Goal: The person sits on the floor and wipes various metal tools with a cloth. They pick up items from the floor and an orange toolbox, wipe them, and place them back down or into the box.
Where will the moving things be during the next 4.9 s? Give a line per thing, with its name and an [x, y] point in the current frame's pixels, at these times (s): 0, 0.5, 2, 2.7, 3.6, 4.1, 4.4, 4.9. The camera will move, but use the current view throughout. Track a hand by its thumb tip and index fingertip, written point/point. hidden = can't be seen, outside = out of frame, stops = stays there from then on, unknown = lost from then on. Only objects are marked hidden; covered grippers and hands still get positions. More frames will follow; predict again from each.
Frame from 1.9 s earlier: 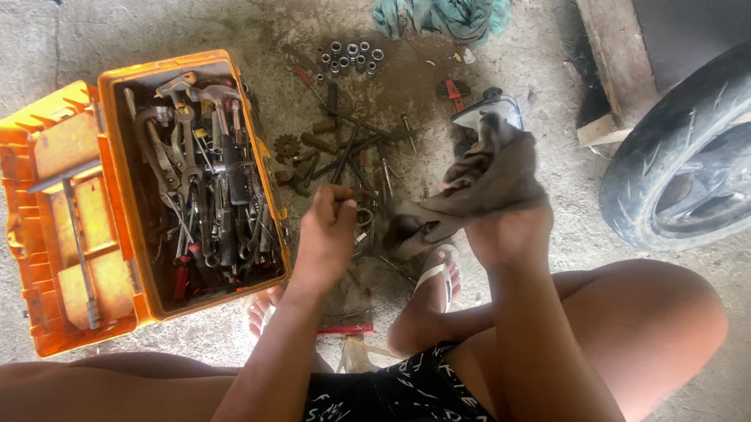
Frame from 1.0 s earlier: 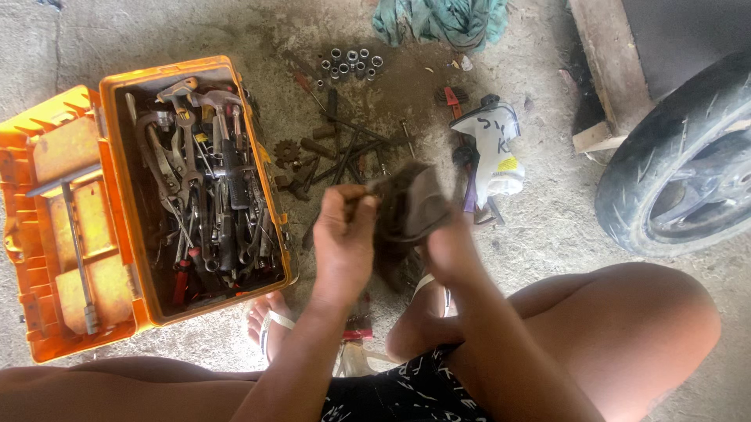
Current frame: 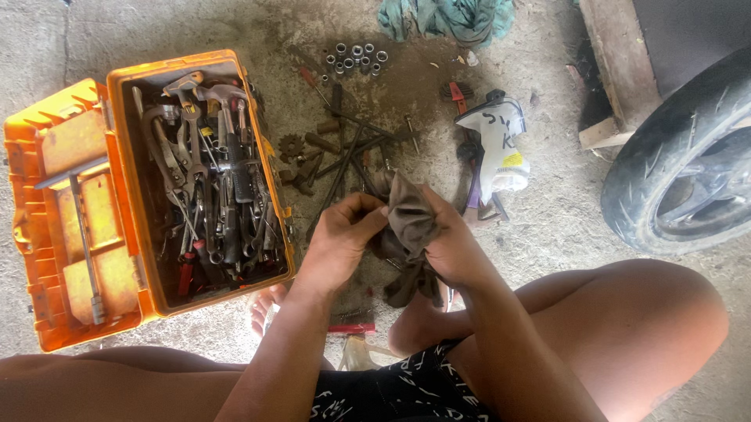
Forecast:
gray-brown wiping cloth: [410, 229] [409, 219] [407, 222] [408, 194] [424, 211] [409, 225] [408, 225] [372, 257]
small thin metal tool: [311, 180] [276, 174] hidden hidden hidden hidden hidden hidden
short brass-tipped tool: hidden hidden hidden [353, 161] [398, 197] [397, 185] [386, 193] [350, 221]
left hand: [387, 209]/[389, 215] [258, 150]/[259, 147] [315, 176]/[309, 162] [342, 160]/[343, 160] [397, 227]/[403, 207] [384, 208]/[392, 193] [318, 176]/[348, 162] [251, 174]/[318, 151]
right hand: [394, 215]/[391, 208] [408, 201]/[393, 185] [404, 212]/[399, 194] [411, 188]/[399, 169] [416, 206]/[407, 199] [402, 219]/[399, 198] [393, 219]/[390, 216] [366, 258]/[366, 241]

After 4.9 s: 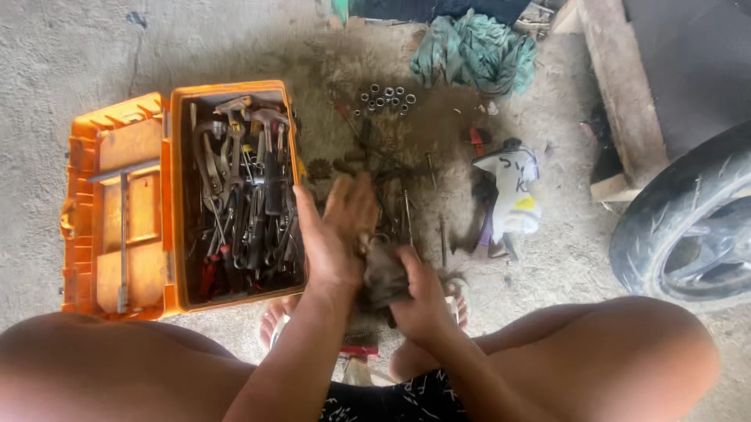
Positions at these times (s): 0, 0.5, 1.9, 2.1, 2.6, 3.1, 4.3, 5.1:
gray-brown wiping cloth: [385, 275] [413, 243] [426, 240] [428, 234] [416, 251] [438, 239] [442, 243] [445, 223]
short brass-tipped tool: [368, 240] [399, 211] hidden hidden hidden hidden [410, 228] [403, 216]
left hand: [288, 188]/[345, 176] [361, 210]/[385, 207] [409, 247]/[416, 229] [407, 244]/[415, 225] [403, 244]/[413, 235] [426, 250]/[429, 244] [403, 236]/[420, 232] [402, 238]/[412, 230]
right hand: [379, 276]/[381, 261] [413, 239]/[412, 212] [422, 241]/[423, 232] [430, 224]/[422, 222] [407, 240]/[401, 226] [441, 236]/[438, 234] [455, 213]/[441, 197] [433, 235]/[428, 225]

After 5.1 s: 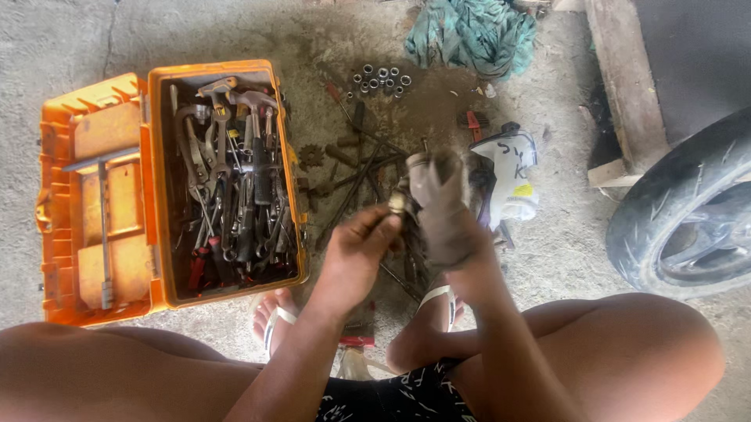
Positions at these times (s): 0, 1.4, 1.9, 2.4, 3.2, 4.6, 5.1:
gray-brown wiping cloth: [440, 211] [485, 205] [478, 208] [469, 205] [463, 206] [418, 231] [415, 210]
short brass-tipped tool: [397, 205] [361, 252] hidden hidden hidden hidden hidden
dark T-handle socket wrench: [351, 196] [351, 196] [364, 181] [367, 181] [372, 176] stops
red-handled screwdriver: [339, 101] [339, 101] [339, 101] [339, 101] [339, 101] [333, 116] [362, 124]
left hand: [395, 228]/[406, 220] [354, 254]/[351, 247] [349, 239]/[340, 222] [353, 241]/[350, 226] [344, 190]/[341, 159] [333, 122]/[328, 134] [352, 148]/[354, 145]
right hand: [427, 225]/[422, 214] [494, 206]/[485, 195] [483, 205]/[478, 189] [471, 207]/[469, 190] [462, 210]/[458, 190] [421, 223]/[414, 216] [416, 226]/[412, 208]

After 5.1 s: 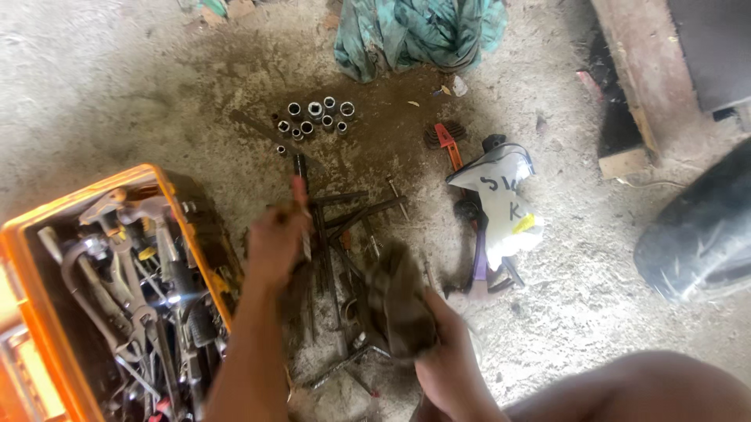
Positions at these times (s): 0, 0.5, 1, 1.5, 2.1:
gray-brown wiping cloth: [399, 302] [417, 350] [410, 389] [445, 355] [410, 366]
red-handled screwdriver: [302, 205] hidden hidden hidden [410, 411]
wooden-handled tool: hidden [382, 365] [364, 395] [388, 416] [360, 410]
left hand: [302, 220]/[304, 215] [387, 388]/[394, 374] [393, 415]/[399, 417] outside [388, 415]/outside
right hand: [404, 330]/[395, 296] [396, 382]/[419, 333] [396, 408]/[391, 380] [432, 357]/[434, 340] [413, 379]/[392, 368]

